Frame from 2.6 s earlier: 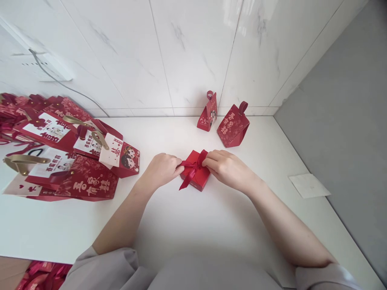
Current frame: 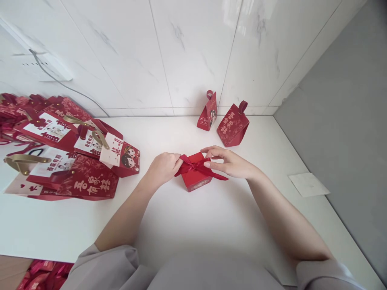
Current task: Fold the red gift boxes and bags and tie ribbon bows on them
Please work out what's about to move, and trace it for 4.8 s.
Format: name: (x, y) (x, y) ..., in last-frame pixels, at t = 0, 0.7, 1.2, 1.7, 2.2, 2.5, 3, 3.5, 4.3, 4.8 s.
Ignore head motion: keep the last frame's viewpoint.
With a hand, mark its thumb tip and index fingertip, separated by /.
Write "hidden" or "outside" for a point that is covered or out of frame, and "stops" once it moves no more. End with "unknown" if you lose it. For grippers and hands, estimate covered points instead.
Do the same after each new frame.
small red gift box with ribbon bow: (196, 172) (197, 169) (198, 171) (199, 171) (198, 170) (197, 171) (196, 172) (198, 174) (185, 161) (184, 166)
left hand: (183, 157)/(178, 168) (181, 157)/(176, 168) (187, 167)/(191, 164) (187, 165)/(183, 167) (189, 161)/(179, 167) (189, 162)/(178, 167) (188, 164)/(177, 169) (193, 184)/(182, 172) (179, 155)/(177, 161) (184, 159)/(175, 163)
right hand: (206, 162)/(207, 164) (210, 161)/(214, 168) (210, 164)/(210, 168) (210, 165)/(212, 170) (209, 163)/(218, 169) (209, 163)/(217, 168) (209, 167)/(219, 171) (211, 159)/(210, 162) (188, 180)/(185, 180) (192, 177)/(187, 181)

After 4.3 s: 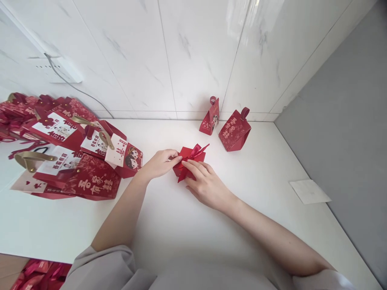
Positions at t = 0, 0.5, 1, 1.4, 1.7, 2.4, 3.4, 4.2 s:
small red gift box with ribbon bow: (189, 164) (188, 168) (191, 170) (192, 171) (192, 170) (198, 174) (201, 176) (201, 175)
left hand: (183, 157)/(181, 163) (187, 162)/(179, 165) (189, 159)/(183, 165) (191, 167)/(182, 166) (191, 164)/(180, 165) (198, 178)/(204, 167) (182, 200)/(183, 200) (188, 184)/(177, 187)
right hand: (191, 182)/(188, 182) (195, 179)/(189, 183) (203, 193)/(198, 199) (213, 167)/(210, 160) (208, 177)/(219, 186) (223, 164)/(221, 169) (212, 154)/(216, 165) (214, 157)/(218, 162)

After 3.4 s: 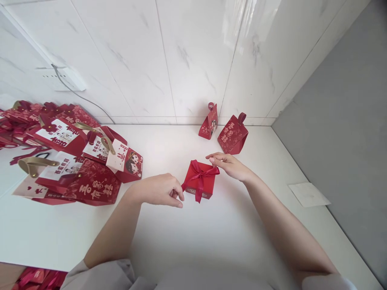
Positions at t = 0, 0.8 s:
left hand: (182, 204)/(183, 204) (187, 187)/(177, 191)

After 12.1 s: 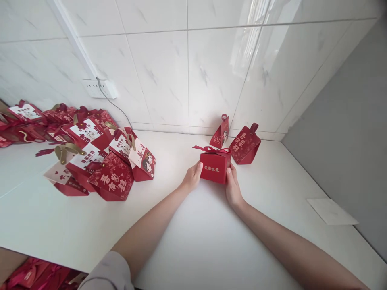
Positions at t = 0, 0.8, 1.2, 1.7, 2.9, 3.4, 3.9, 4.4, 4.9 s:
small red gift box with ribbon bow: (215, 166) (203, 162) (203, 160) (206, 156) (202, 159) (210, 164) (199, 161) (200, 162) (204, 166)
left hand: (201, 163)/(207, 159) (193, 157)/(201, 156) (192, 155)/(200, 155) (199, 160)/(200, 153) (187, 158)/(207, 163) (193, 159)/(212, 165) (190, 158)/(198, 156) (194, 161)/(200, 157) (192, 159)/(202, 157)

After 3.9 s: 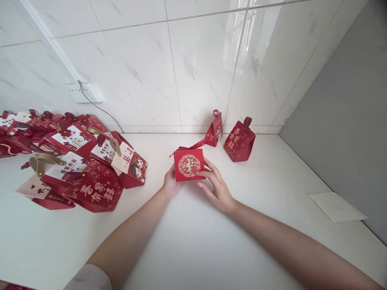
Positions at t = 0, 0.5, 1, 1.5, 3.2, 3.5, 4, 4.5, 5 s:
small red gift box with ribbon bow: (189, 164) (190, 165) (196, 169) (199, 167) (196, 163) (197, 162) (196, 162) (196, 163) (196, 165)
right hand: (201, 184)/(197, 174) (202, 184)/(198, 173) (208, 171)/(207, 157) unknown

